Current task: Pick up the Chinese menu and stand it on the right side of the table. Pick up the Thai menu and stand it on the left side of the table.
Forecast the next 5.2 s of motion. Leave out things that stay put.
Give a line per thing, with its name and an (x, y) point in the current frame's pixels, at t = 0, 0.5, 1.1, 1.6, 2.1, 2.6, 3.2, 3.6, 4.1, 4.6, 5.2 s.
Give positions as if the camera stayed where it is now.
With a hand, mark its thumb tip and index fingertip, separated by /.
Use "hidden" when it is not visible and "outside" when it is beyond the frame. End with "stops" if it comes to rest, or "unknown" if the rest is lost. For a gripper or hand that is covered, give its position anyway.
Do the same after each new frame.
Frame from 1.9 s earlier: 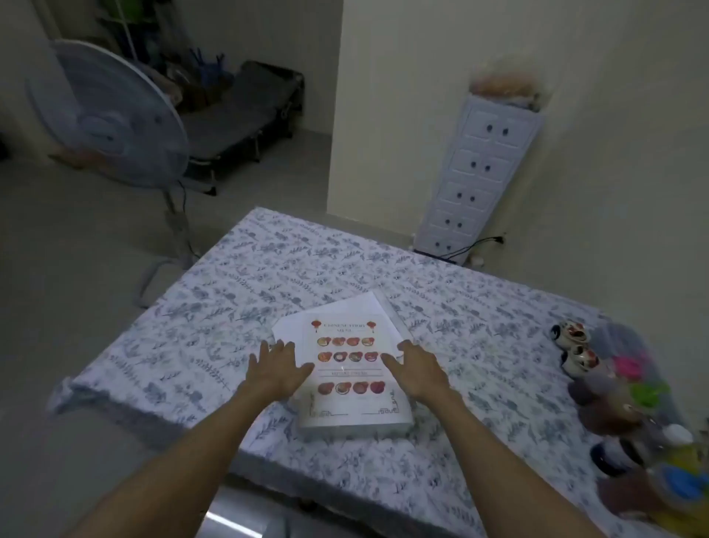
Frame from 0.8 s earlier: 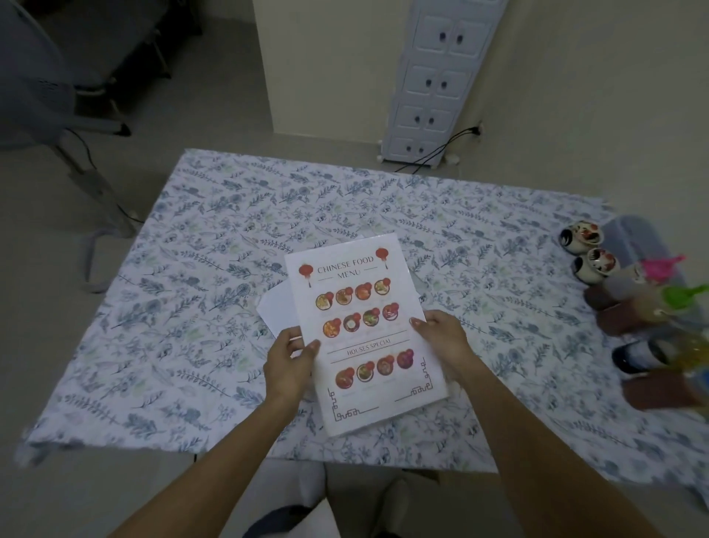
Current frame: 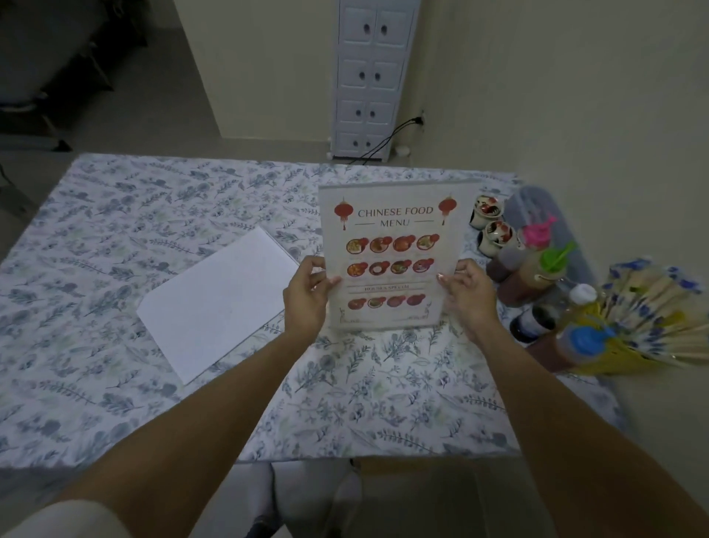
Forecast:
Thai food menu stand: (222, 301) (222, 301) (222, 301) (222, 301) (252, 306) (248, 307) (214, 315) (210, 285) (203, 254) (202, 260) (196, 265)
left hand: (336, 273)/(331, 270) (346, 272)/(341, 271) (345, 283)/(333, 275) (236, 307)/(237, 292) (173, 282)/(172, 270) (171, 281)/(171, 287) (123, 291)/(137, 279) (106, 262)/(126, 259) (114, 255)/(106, 249) (120, 269)/(112, 265) (116, 275)/(108, 271)
right hand: (438, 278)/(447, 276) (442, 280)/(452, 281) (447, 288)/(464, 285) (313, 331)/(321, 311) (227, 336)/(267, 323) (232, 329)/(244, 329) (246, 343)/(248, 318) (242, 296)/(241, 278) (236, 243)/(224, 259) (238, 246)/(239, 262) (237, 254)/(239, 271)

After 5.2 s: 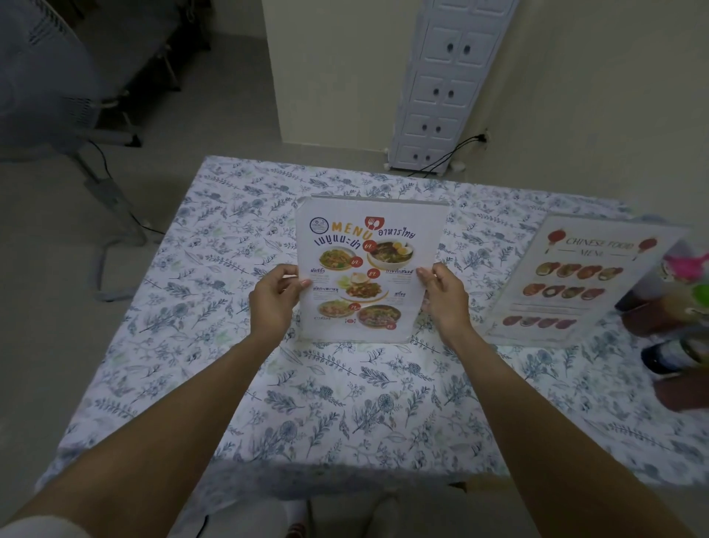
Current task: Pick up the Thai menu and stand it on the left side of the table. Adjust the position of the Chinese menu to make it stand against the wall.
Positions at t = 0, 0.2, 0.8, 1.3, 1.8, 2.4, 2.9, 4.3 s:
Chinese food menu stand: (567, 285) (567, 285) (567, 285) (567, 285) (567, 285) (559, 282) (572, 242) (605, 166)
left hand: (306, 280)/(303, 276) (307, 283)/(304, 282) (314, 293)/(294, 280) (433, 312)/(430, 306) (517, 291)/(497, 277) (510, 295)/(516, 301) (516, 246)/(519, 251) (569, 174)/(572, 176)
right hand: (420, 269)/(423, 285) (421, 270)/(426, 291) (433, 286)/(430, 291) (541, 316)/(513, 329) (665, 310)/(641, 315) (605, 294)/(593, 295) (618, 267)/(604, 269) (639, 180)/(627, 182)

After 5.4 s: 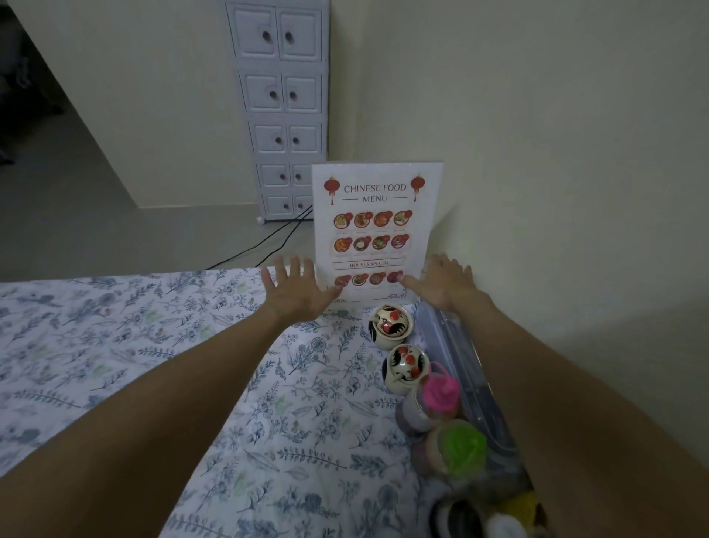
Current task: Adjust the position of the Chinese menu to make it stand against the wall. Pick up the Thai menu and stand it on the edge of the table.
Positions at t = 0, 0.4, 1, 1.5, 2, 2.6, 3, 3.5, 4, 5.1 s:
left hand: (340, 286)/(306, 257) (305, 357)/(269, 296) outside outside outside outside outside outside outside outside
right hand: (398, 277)/(430, 259) (353, 355)/(403, 307) outside outside outside outside outside outside outside outside

